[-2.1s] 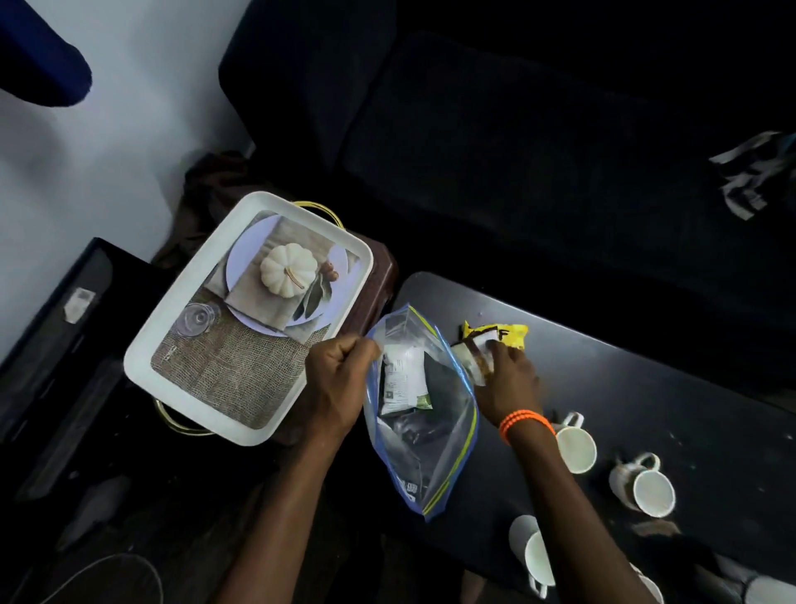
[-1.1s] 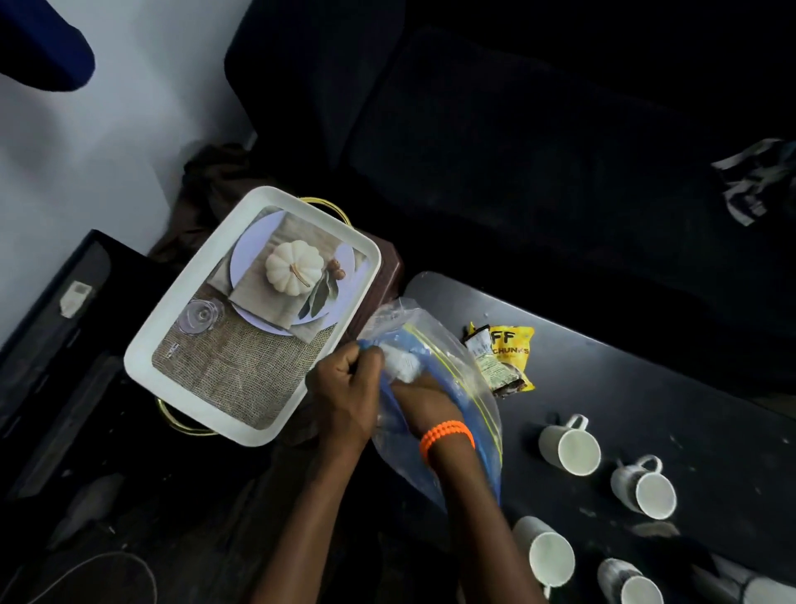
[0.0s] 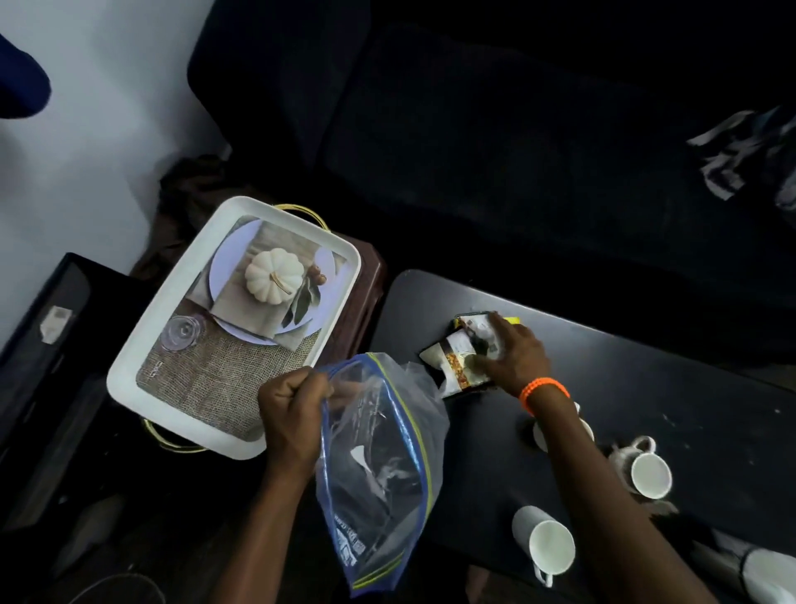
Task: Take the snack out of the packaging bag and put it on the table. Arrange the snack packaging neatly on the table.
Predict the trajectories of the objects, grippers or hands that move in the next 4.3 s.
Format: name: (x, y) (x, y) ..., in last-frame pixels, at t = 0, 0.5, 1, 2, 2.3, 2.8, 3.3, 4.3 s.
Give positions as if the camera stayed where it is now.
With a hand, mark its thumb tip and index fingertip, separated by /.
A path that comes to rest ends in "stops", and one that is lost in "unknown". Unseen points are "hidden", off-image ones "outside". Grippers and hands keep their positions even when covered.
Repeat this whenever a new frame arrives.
clear zip bag with blue seal: (379, 463) (408, 434) (491, 425) (795, 504) outside outside outside hidden
left hand: (326, 384)/(333, 408) (341, 368)/(338, 388) (494, 355)/(493, 362) outside/(781, 447) outside outside outside (476, 348)/(480, 351)
right hand: (472, 360)/(491, 318) (483, 338)/(520, 296) (495, 428)/(493, 402) (781, 519)/outside outside outside outside (496, 381)/(493, 327)

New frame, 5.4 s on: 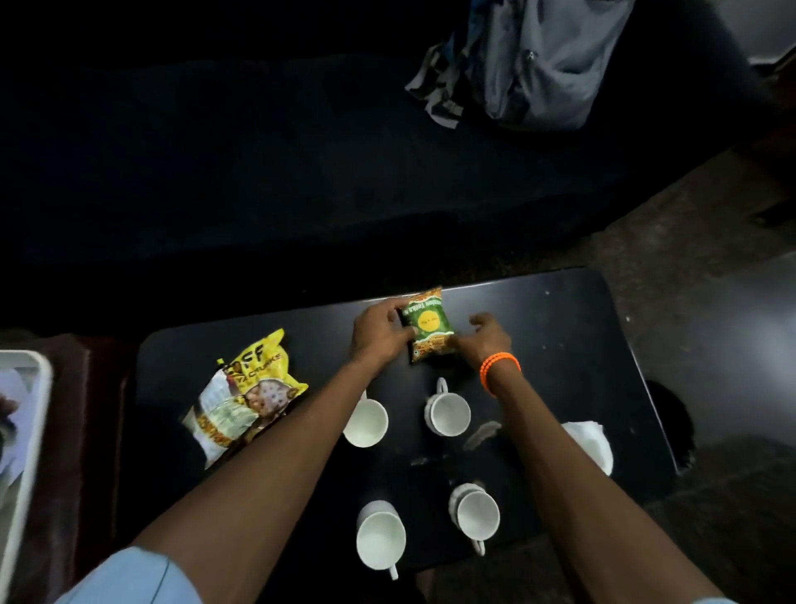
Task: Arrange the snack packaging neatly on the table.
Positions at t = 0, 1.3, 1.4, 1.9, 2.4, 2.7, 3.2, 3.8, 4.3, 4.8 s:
green snack packet with white back: (428, 324) (446, 316) (456, 321) stops
yellow Zoff soya chunks packet: (265, 379) (265, 379) (265, 379) (270, 370) (384, 341) (386, 343) (384, 334) (376, 338) stops
maroon snack packet with pale back: (220, 417) (220, 417) (220, 417) (220, 417) (220, 417) (220, 417) (220, 417) (220, 417) (220, 415) (283, 341)
left hand: (416, 332)/(408, 304) (412, 340)/(412, 313) (357, 350)/(361, 329) (240, 394)/(250, 371) (328, 334)/(328, 312) (380, 363)/(375, 318) (368, 348)/(373, 307) (341, 346)/(342, 309) (208, 415)/(216, 416) (238, 364)/(247, 361)
right hand: (448, 341)/(467, 324) (447, 324)/(453, 294) (393, 333)/(398, 313) (267, 387)/(278, 376) (391, 343)/(414, 316) (397, 355)/(389, 318) (396, 336)/(396, 298) (396, 342)/(384, 314) (225, 422)/(253, 403) (281, 372)/(269, 352)

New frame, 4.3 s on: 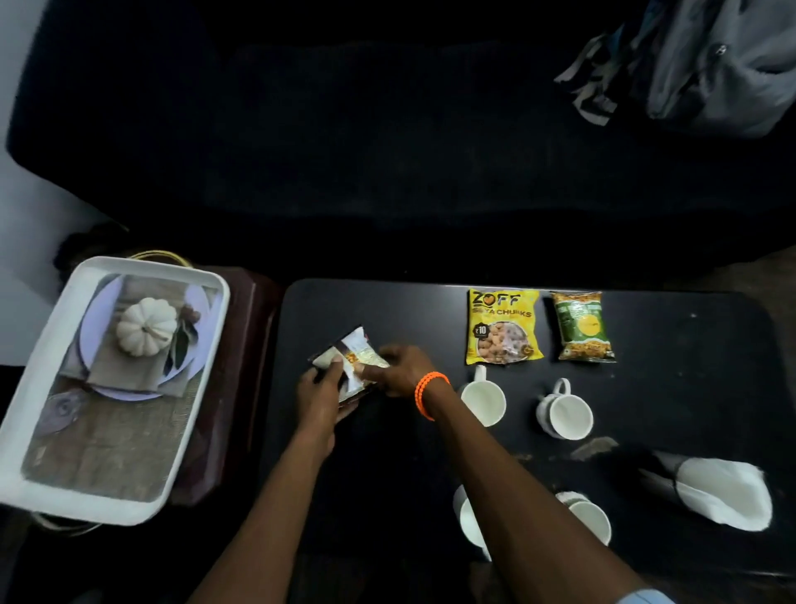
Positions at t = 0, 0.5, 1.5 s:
maroon snack packet with pale back: (351, 364) (424, 307) (411, 320)
left hand: (341, 361)/(343, 365) (375, 321)/(380, 321) (401, 328)/(402, 294)
right hand: (356, 371)/(375, 361) (414, 336)/(406, 316) (418, 335)/(412, 303)

